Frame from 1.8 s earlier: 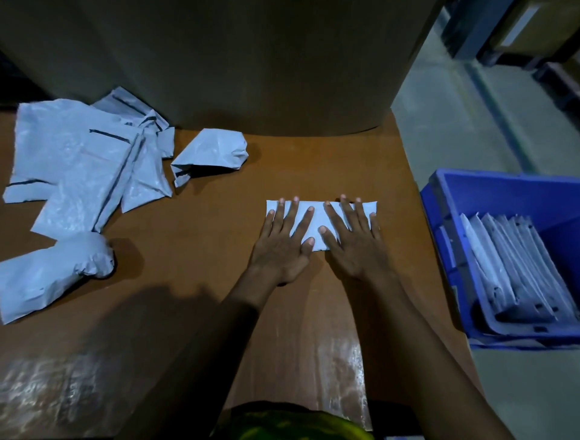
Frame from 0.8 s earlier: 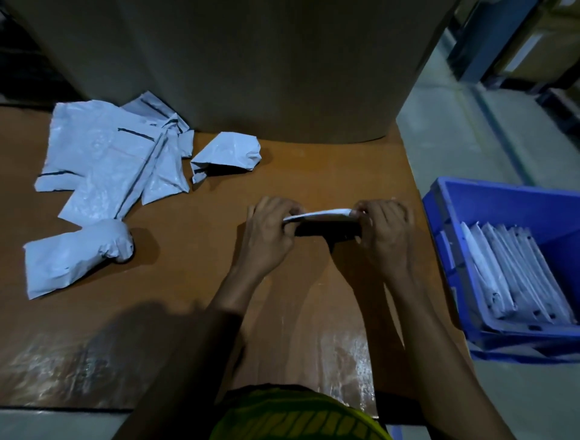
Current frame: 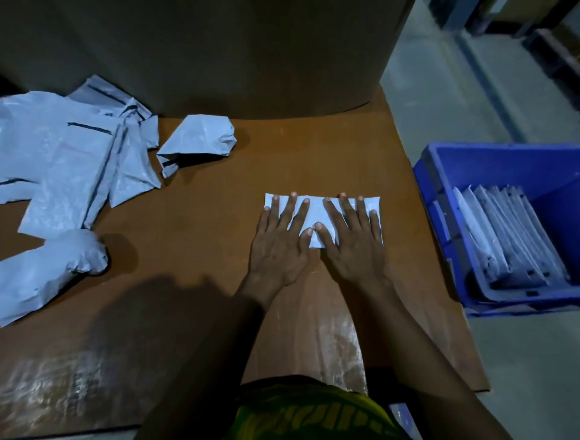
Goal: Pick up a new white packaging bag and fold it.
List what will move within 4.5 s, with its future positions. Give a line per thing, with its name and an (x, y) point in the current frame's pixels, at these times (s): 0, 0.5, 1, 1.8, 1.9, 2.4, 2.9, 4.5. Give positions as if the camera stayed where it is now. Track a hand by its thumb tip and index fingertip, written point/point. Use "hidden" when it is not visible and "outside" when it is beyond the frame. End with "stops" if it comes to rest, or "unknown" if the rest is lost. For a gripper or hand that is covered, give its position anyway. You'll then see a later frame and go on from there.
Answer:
left hand: (306, 229)/(302, 200) (308, 231)/(299, 201) (312, 223)/(313, 197) (311, 221)/(304, 194) (310, 224)/(304, 196) (310, 224)/(306, 194) (311, 224)/(305, 197) (312, 261)/(299, 221)
right hand: (324, 227)/(332, 201) (320, 225)/(330, 199) (330, 226)/(333, 199) (327, 208)/(332, 188) (329, 212)/(338, 190) (323, 215)/(333, 190) (332, 219)/(331, 208) (304, 281)/(319, 230)

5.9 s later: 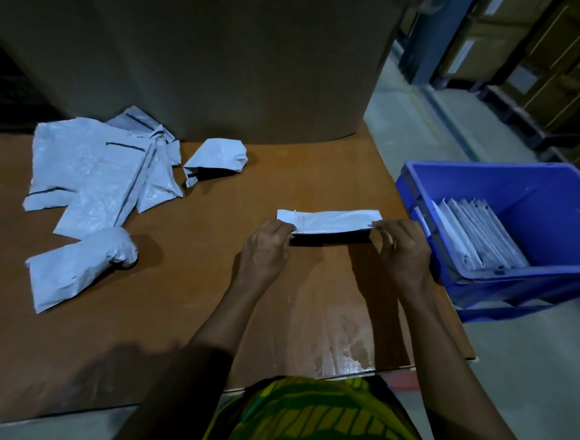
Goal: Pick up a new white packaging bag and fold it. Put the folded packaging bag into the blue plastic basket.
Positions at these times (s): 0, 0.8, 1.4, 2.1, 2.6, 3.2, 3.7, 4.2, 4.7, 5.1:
white plastic packaging bag: (329, 221) (511, 190) (558, 210) (510, 228) (502, 242) (511, 234) hidden hidden hidden hidden
left hand: (284, 242)/(290, 232) (426, 170)/(444, 166) (512, 184)/(519, 182) (488, 202)/(491, 202) (507, 225)/(497, 229) (516, 220)/(503, 223) (484, 199)/(473, 191) (327, 213)/(327, 203) (212, 182)/(197, 162) (199, 177)/(186, 174)
right hand: (389, 233)/(382, 224) (574, 244)/(573, 227) outside (525, 236)/(520, 240) (511, 251)/(508, 265) (533, 233)/(526, 234) (537, 222)/(524, 215) (380, 215)/(374, 210) (258, 174)/(255, 165) (232, 174)/(227, 145)

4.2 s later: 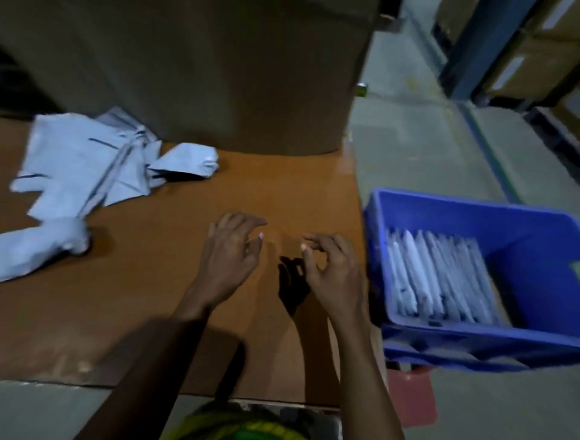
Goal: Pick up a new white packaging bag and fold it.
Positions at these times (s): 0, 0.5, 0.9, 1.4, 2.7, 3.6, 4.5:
white plastic packaging bag with black stripe: (186, 161) (186, 161) (189, 160) (252, 178) (291, 253) stops
left hand: (258, 234)/(264, 223) (173, 186)/(163, 166) (170, 179)/(160, 174) (200, 200)/(221, 185) (264, 250)/(261, 224) (281, 252)/(285, 226) (282, 253)/(285, 228)
right hand: (307, 245)/(306, 238) (216, 184)/(215, 175) (203, 179)/(201, 151) (289, 200)/(284, 180) (286, 245)/(305, 228) (292, 248)/(307, 230) (294, 247)/(305, 227)

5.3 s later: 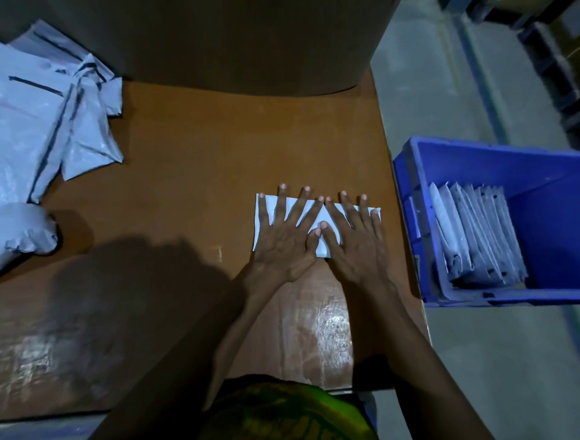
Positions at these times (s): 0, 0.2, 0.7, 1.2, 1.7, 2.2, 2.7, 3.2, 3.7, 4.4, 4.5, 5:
left hand: (317, 228)/(317, 197) (317, 226)/(317, 196) (304, 230)/(300, 199) (247, 232)/(248, 208) (277, 240)/(284, 223) (306, 238)/(307, 205) (307, 240)/(305, 205) (311, 232)/(312, 203) (303, 232)/(305, 213) (328, 247)/(334, 237) (328, 235)/(336, 223) (316, 239)/(328, 223)
right hand: (329, 226)/(335, 199) (327, 222)/(332, 196) (327, 227)/(333, 199) (283, 225)/(278, 213) (331, 249)/(329, 237) (332, 253)/(330, 237) (325, 234)/(335, 206) (324, 234)/(333, 208) (341, 237)/(343, 221) (349, 242)/(349, 232) (352, 242)/(351, 233) (349, 232)/(353, 220)

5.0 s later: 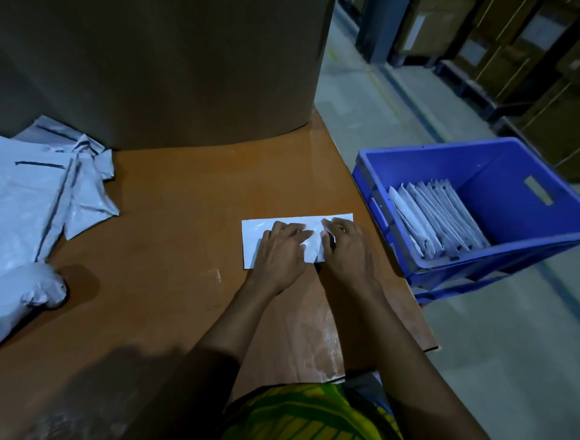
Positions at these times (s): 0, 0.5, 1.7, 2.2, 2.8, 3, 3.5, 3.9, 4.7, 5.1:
white plastic packaging bag with black stripe: (299, 239) (297, 240) (322, 228) (305, 250) (305, 251) (305, 250) (308, 249) (306, 251) (312, 249) (308, 252)
left hand: (301, 244)/(309, 229) (264, 252)/(260, 225) (284, 228)/(283, 205) (305, 247)/(302, 232) (309, 257)/(307, 243) (302, 265)/(299, 252) (277, 264)/(272, 261) (274, 262)/(266, 238) (296, 265)/(283, 220) (284, 260)/(281, 237)
right hand: (328, 233)/(330, 224) (281, 247)/(282, 225) (357, 198)/(356, 198) (330, 236)/(326, 226) (333, 251)/(329, 234) (333, 255)/(330, 242) (305, 266)/(300, 254) (292, 258)/(287, 235) (325, 252)/(318, 208) (326, 247)/(317, 219)

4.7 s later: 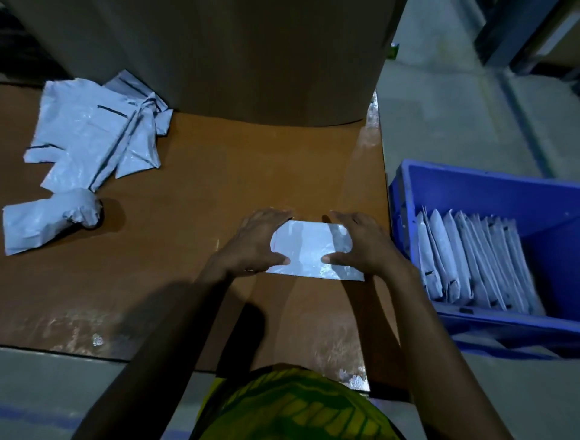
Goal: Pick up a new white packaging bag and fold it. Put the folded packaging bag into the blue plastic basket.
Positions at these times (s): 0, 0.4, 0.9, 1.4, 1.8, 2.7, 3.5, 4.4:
white plastic packaging bag with black stripe: (308, 249) (300, 250) (315, 226) (406, 214) outside (546, 266) (541, 273) hidden
left hand: (290, 259)/(292, 212) (278, 250)/(283, 228) (292, 201)/(291, 199) (368, 169)/(376, 167) (525, 178)/(529, 177) (523, 230)/(526, 231) (566, 245)/(545, 242) (232, 215)/(241, 201)
right hand: (322, 255)/(332, 209) (322, 251)/(325, 221) (351, 229)/(367, 224) (462, 236)/(466, 226) outside (572, 288)/(574, 285) (564, 272)/(560, 260) (286, 219)/(279, 204)

